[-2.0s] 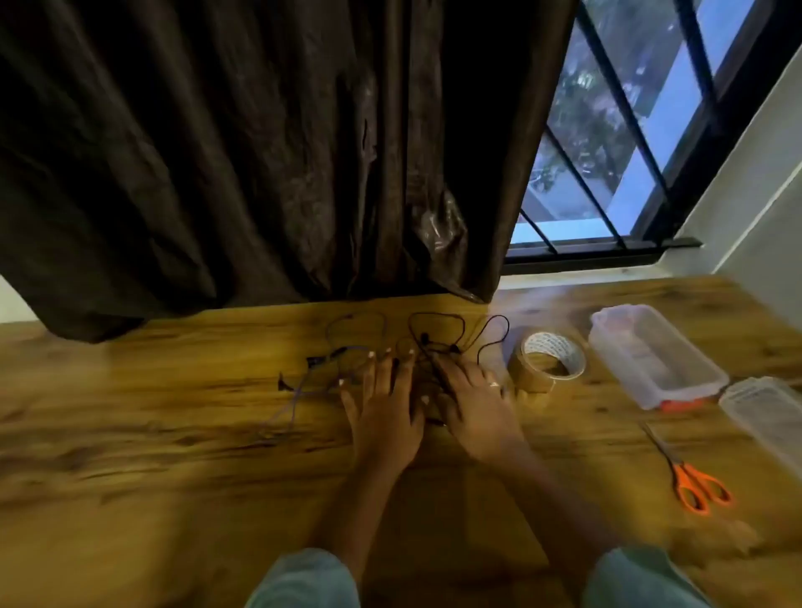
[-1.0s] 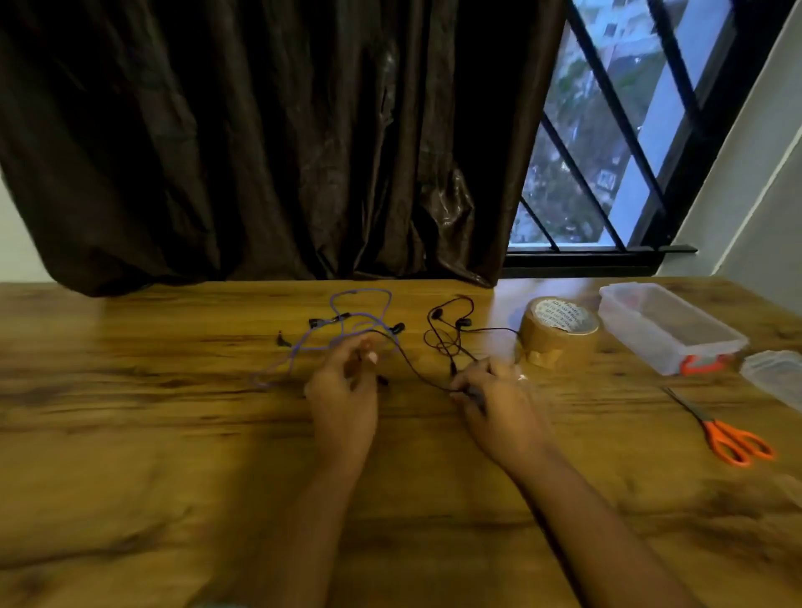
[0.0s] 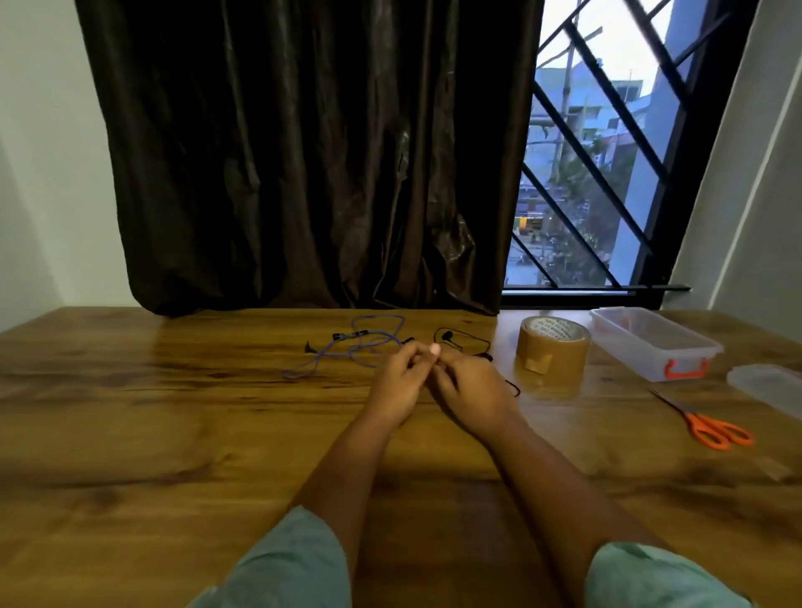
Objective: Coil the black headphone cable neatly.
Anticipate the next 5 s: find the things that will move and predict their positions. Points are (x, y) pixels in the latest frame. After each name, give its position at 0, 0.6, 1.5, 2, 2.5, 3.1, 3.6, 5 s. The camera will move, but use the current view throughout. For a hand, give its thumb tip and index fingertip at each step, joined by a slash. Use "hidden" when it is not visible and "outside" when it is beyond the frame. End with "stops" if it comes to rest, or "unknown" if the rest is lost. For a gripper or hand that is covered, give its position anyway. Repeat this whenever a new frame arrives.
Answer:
black earphone cable: (456, 347) (484, 362) (481, 401) (429, 388) (435, 391) (411, 388) (424, 381) (417, 398)
left hand: (443, 342)/(444, 356) (312, 351)/(309, 341) (444, 354)/(432, 322) (366, 327)/(366, 322) (392, 332)/(423, 333) (337, 318)/(361, 320) (421, 306)/(422, 306) (405, 304)/(412, 311)
right hand: (430, 362)/(423, 363) (549, 308)/(531, 342) (492, 289)/(455, 320) (586, 291)/(561, 302) (464, 331)/(456, 323) (469, 319)/(464, 327) (471, 310)/(464, 305) (407, 377)/(407, 378)

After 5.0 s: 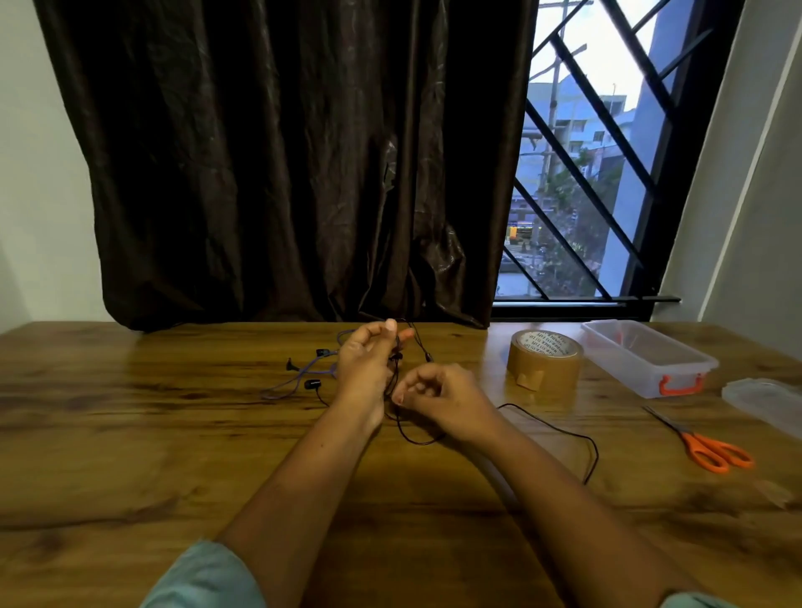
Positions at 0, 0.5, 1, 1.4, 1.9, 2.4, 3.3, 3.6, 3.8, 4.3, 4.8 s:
black earphone cable: (403, 420) (409, 409) (413, 402) (432, 399) (418, 419) (450, 424) (453, 438) (448, 430) (453, 423) (462, 431) (451, 438)
left hand: (391, 320)/(398, 328) (407, 329)/(413, 322) (354, 331)/(368, 325) (316, 331)/(333, 319) (419, 334)/(428, 334) (428, 394)/(433, 365) (441, 354)/(445, 344) (398, 335)/(394, 345) (415, 339)/(416, 345) (412, 339)/(407, 350) (421, 349)/(426, 347)
right hand: (393, 398)/(393, 399) (415, 369)/(411, 375) (512, 318)/(523, 329) (549, 326)/(545, 326) (408, 364)/(399, 366) (431, 341)/(443, 352) (428, 343)/(424, 363) (535, 330)/(534, 343) (459, 344)/(459, 330) (528, 324)/(503, 328) (423, 362)/(410, 331)

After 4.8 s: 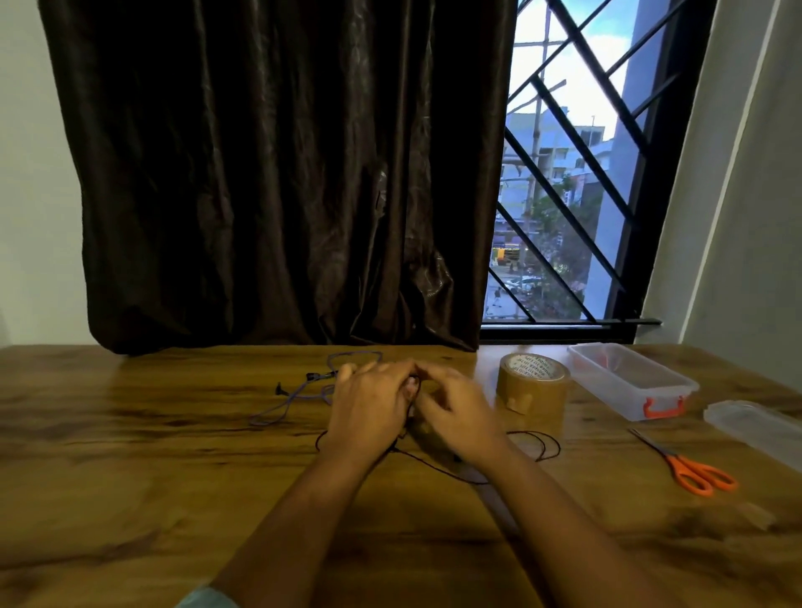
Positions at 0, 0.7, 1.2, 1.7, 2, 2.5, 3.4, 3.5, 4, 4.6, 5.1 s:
black earphone cable: (441, 464) (447, 446) (453, 440) (439, 454) (457, 448) (461, 450) (448, 449) (453, 444) (456, 441) (451, 444) (395, 395)
left hand: (411, 374)/(417, 372) (436, 374)/(443, 360) (387, 347)/(389, 354) (421, 359)/(415, 373) (398, 351)/(401, 371) (420, 356)/(414, 376) (358, 338)/(370, 333) (405, 362)/(410, 380) (441, 352)/(476, 363) (411, 373)/(423, 383) (404, 335)/(419, 307)
right hand: (413, 387)/(400, 356) (434, 361)/(415, 367) (492, 398)/(470, 362) (420, 372)/(404, 365) (510, 354)/(499, 353) (446, 355)/(433, 354) (415, 389)/(413, 399) (427, 378)/(424, 381) (448, 376)/(437, 375) (448, 354)/(451, 357) (395, 422)/(394, 423)

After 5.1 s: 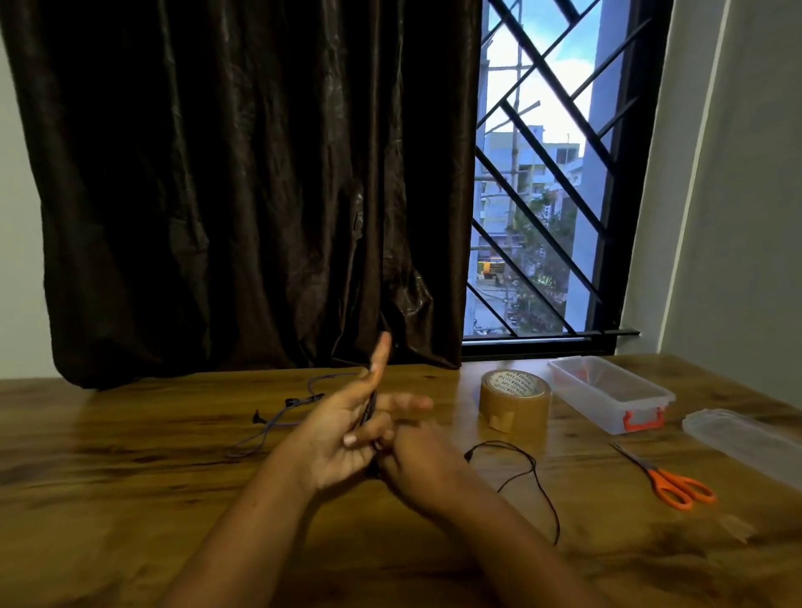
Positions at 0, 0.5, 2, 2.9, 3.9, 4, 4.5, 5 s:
black earphone cable: (372, 420) (390, 439) (391, 421) (412, 404) (377, 403) (368, 403) (377, 409) (403, 423)
left hand: (377, 359)/(393, 330) (377, 389)/(395, 378) (401, 372)/(447, 373) (387, 377)/(411, 395) (371, 367)/(393, 357) (366, 367)/(384, 358) (382, 398)/(384, 363) (406, 385)/(432, 405)
right hand: (374, 447)/(374, 449) (403, 382)/(401, 398) (401, 397)/(394, 411) (436, 376)/(429, 396) (393, 407)/(388, 430) (384, 420)/(385, 440) (392, 400)/(391, 419) (429, 377)/(424, 380)

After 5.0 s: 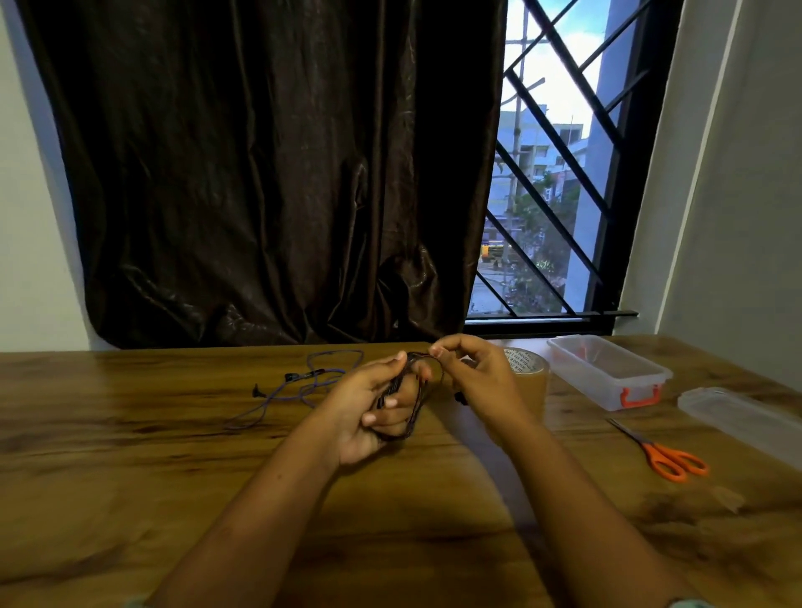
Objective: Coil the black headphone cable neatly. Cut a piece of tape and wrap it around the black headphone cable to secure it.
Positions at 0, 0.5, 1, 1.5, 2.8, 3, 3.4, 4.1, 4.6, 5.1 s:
black earphone cable: (403, 395) (385, 385) (391, 393) (397, 388) (396, 428) (397, 433) (403, 433) (453, 443) stops
brown tape roll: (524, 376) (524, 376) (524, 376) (524, 376) (524, 376) (524, 376) (524, 376) (519, 379) (522, 394) (519, 400)
orange-handled scissors: (658, 453) (658, 453) (658, 453) (658, 453) (658, 453) (658, 453) (658, 453) (658, 453) (658, 453) (643, 440)
left hand: (408, 358)/(434, 377) (382, 350)/(408, 342) (389, 353)/(426, 345) (374, 352)/(390, 365) (385, 409)/(386, 412) (390, 408)/(385, 405) (395, 393)/(396, 389) (461, 413)/(461, 408) (500, 413)/(484, 408) (514, 421)/(501, 426)
right hand: (430, 350)/(425, 354) (412, 364)/(389, 374) (398, 365)/(377, 380) (408, 366)/(395, 383) (417, 412)/(412, 413) (418, 413)/(411, 417) (419, 400)/(412, 406) (523, 392)/(519, 372) (516, 415)/(516, 402) (671, 443)/(676, 432)

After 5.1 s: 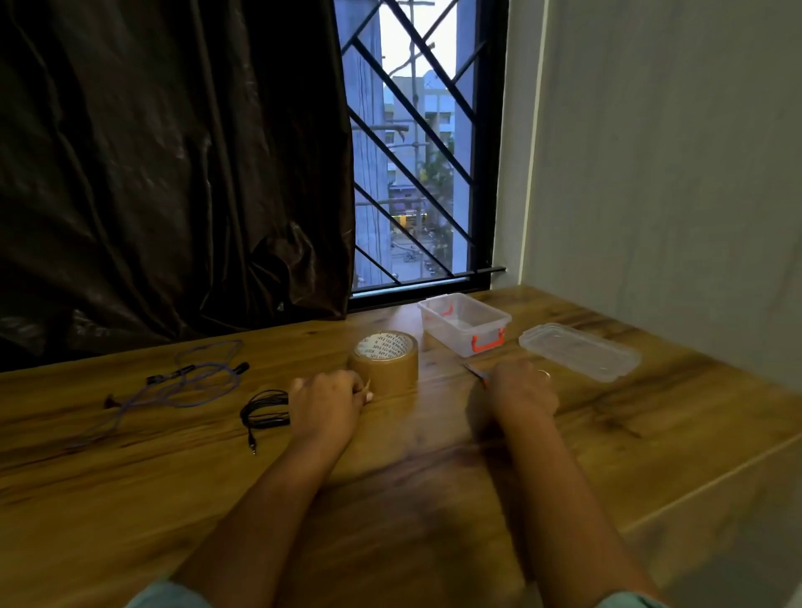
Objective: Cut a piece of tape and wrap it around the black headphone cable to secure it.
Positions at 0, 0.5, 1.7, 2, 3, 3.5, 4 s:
orange-handled scissors: (480, 377) (426, 399) (404, 383) (395, 378) (412, 387) (408, 395) (414, 367)
left hand: (373, 382)/(364, 388) (361, 389)/(359, 388) (369, 400)/(370, 402) (373, 398)/(374, 398) (357, 394)/(360, 387) (347, 398)/(367, 375) (347, 393)/(364, 381)
right hand: (500, 376)/(507, 366) (438, 414)/(443, 410) (385, 388)/(418, 408) (378, 382)/(409, 407) (412, 390)/(418, 409) (409, 398)/(414, 417) (414, 377)/(405, 379)

